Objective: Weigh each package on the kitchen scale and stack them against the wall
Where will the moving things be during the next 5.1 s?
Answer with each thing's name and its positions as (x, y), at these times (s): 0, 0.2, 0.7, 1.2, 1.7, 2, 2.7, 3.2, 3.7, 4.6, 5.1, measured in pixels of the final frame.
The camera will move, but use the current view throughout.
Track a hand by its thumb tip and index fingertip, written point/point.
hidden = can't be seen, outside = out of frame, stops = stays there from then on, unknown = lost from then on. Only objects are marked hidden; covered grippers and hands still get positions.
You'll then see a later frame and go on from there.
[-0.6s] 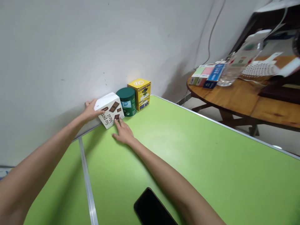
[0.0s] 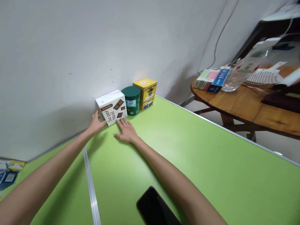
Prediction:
purple tissue pack: outside outside outside outside outside hidden outside outside (156, 126) (154, 104) (151, 107)
left hand: (108, 120)/(101, 108) (107, 139)/(105, 123) outside/(37, 215) outside outside unknown
right hand: (114, 135)/(117, 120) (114, 136)/(117, 123) (67, 194)/(80, 203) outside outside unknown

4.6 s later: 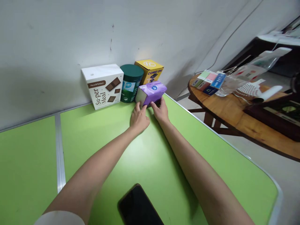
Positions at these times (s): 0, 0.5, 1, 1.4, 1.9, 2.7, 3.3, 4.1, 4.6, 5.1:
small orange patterned package: outside outside outside outside outside hidden hidden (148, 148) (162, 107) (161, 101)
left hand: (145, 117)/(146, 106) (142, 127)/(145, 119) outside outside outside unknown
right hand: (150, 102)/(156, 95) (151, 108)/(155, 103) outside outside outside unknown

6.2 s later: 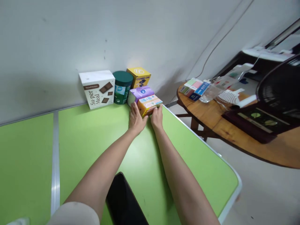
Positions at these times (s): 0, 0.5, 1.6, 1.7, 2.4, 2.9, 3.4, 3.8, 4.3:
small orange patterned package: (150, 105) (144, 109) stops
black and green toothpaste box: outside outside outside outside outside outside outside (106, 141) (100, 68)
left hand: (146, 117)/(135, 103) (95, 161)/(99, 140) outside outside unknown
right hand: (156, 107)/(159, 102) (111, 155)/(111, 145) outside outside outside outside outside (123, 143)/(124, 129) (118, 71)/(119, 60)

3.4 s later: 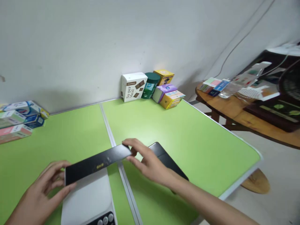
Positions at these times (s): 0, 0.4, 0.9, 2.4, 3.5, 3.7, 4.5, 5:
black and green toothpaste box: (98, 164) (146, 120) (141, 69) (134, 69) stops
pink and white toothpaste box: (12, 133) (12, 133) (12, 133) (12, 133) (27, 151) (45, 147) (84, 185) (81, 187)
right hand: (129, 156)/(122, 144) (161, 120)/(159, 112) (154, 70)/(155, 62) (40, 158)/(25, 149) (36, 153)/(42, 142) (59, 154)/(65, 138) (122, 192)/(121, 165) (112, 182)/(108, 161)

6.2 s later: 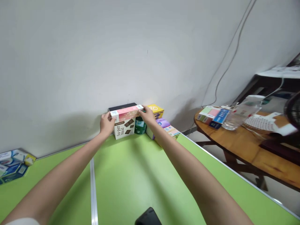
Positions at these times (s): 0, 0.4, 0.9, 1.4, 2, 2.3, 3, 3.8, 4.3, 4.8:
light green and white toothpaste box: outside outside outside outside outside outside outside outside outside (86, 223)
left hand: (114, 118)/(113, 113) (115, 118)/(112, 115) (115, 120)/(113, 114) (95, 174)/(102, 162) outside/(15, 201) unknown
right hand: (139, 111)/(139, 105) (138, 110)/(139, 107) (138, 113)/(138, 109) (109, 183)/(100, 174) outside outside outside/(5, 179) outside outside outside/(113, 215)

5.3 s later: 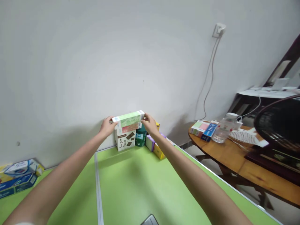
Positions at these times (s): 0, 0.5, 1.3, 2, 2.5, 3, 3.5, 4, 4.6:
blue toothpaste box: (14, 186) (14, 186) (14, 186) (10, 188) (12, 206) outside outside outside outside
left hand: (117, 123)/(116, 119) (120, 125)/(113, 117) (32, 201)/(43, 193) outside outside outside outside outside outside
right hand: (142, 121)/(140, 116) (138, 121)/(138, 115) (39, 217)/(37, 195) (27, 195)/(35, 179) (32, 199)/(39, 185) outside/(56, 212) outside outside outside

